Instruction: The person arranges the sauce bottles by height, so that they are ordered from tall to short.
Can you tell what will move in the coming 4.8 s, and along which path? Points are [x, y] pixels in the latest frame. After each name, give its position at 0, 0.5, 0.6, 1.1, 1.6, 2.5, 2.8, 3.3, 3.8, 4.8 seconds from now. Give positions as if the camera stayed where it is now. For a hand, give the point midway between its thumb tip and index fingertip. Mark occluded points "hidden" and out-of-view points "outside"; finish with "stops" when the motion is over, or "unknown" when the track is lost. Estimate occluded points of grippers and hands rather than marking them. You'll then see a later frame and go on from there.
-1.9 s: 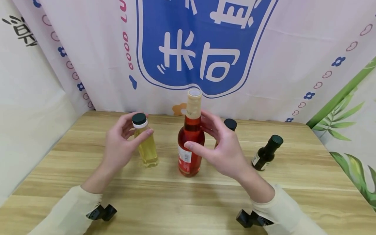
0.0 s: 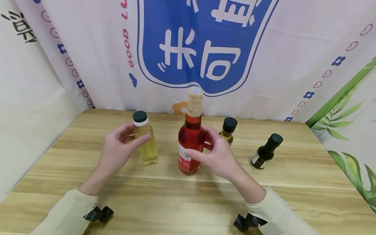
tall red bottle with beige cap: [192, 137] [192, 137] [191, 137] [192, 137] [190, 136] [181, 117] [175, 111] [169, 103] [165, 99] [163, 103]
right hand: [185, 138] [185, 140] [184, 140] [184, 140] [183, 137] [173, 118] [168, 111] [162, 104] [159, 99] [157, 101]

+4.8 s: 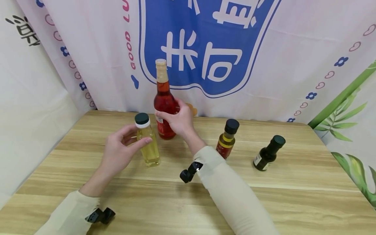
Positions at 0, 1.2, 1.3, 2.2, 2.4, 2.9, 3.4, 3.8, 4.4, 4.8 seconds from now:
right hand: [159, 103] [160, 104] [160, 104] [160, 105] [160, 104] [166, 90] [180, 68] [209, 66] [257, 96] [270, 116]

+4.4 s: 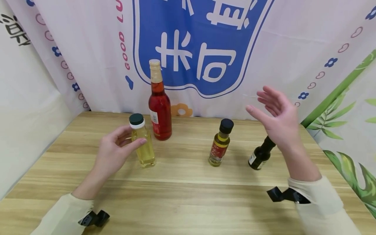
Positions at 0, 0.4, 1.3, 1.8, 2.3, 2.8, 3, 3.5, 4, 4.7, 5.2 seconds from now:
clear bottle of pale yellow oil: [143, 142] [143, 142] [143, 142] [143, 141] [143, 141] [143, 141] [143, 141] [149, 138] [163, 128] [180, 114] [185, 114]
left hand: [138, 132] [138, 133] [138, 132] [137, 133] [136, 135] [137, 134] [136, 134] [143, 129] [157, 119] [176, 105] [181, 104]
right hand: [251, 96] [264, 116] [259, 145] [257, 148] stops

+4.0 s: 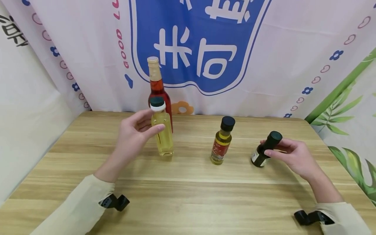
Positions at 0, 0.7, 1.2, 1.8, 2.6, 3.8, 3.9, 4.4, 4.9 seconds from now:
clear bottle of pale yellow oil: [162, 127] [180, 113] [185, 112] [189, 115] stops
left hand: [157, 118] [175, 103] [181, 102] [185, 105] [186, 105] [185, 108] [190, 111] [214, 124] [222, 132]

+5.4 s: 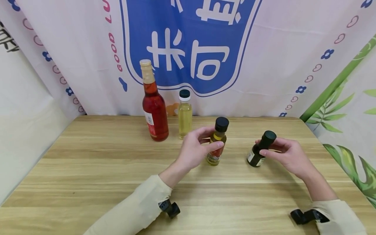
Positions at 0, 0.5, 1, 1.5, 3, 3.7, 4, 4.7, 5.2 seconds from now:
small oil bottle with red label and black cap: [217, 142] [218, 142] [217, 142] [217, 141] [216, 121] stops
left hand: [215, 135] [215, 136] [215, 136] [215, 136] [212, 115] stops

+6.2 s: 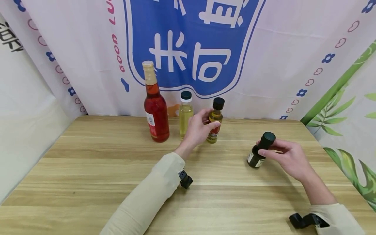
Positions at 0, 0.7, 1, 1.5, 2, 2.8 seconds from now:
small dark green bottle: [260, 150] [253, 138] [244, 130] [238, 125] [235, 127] [234, 128]
right hand: [254, 146] [246, 135] [238, 128] [232, 122] [229, 123] [228, 124]

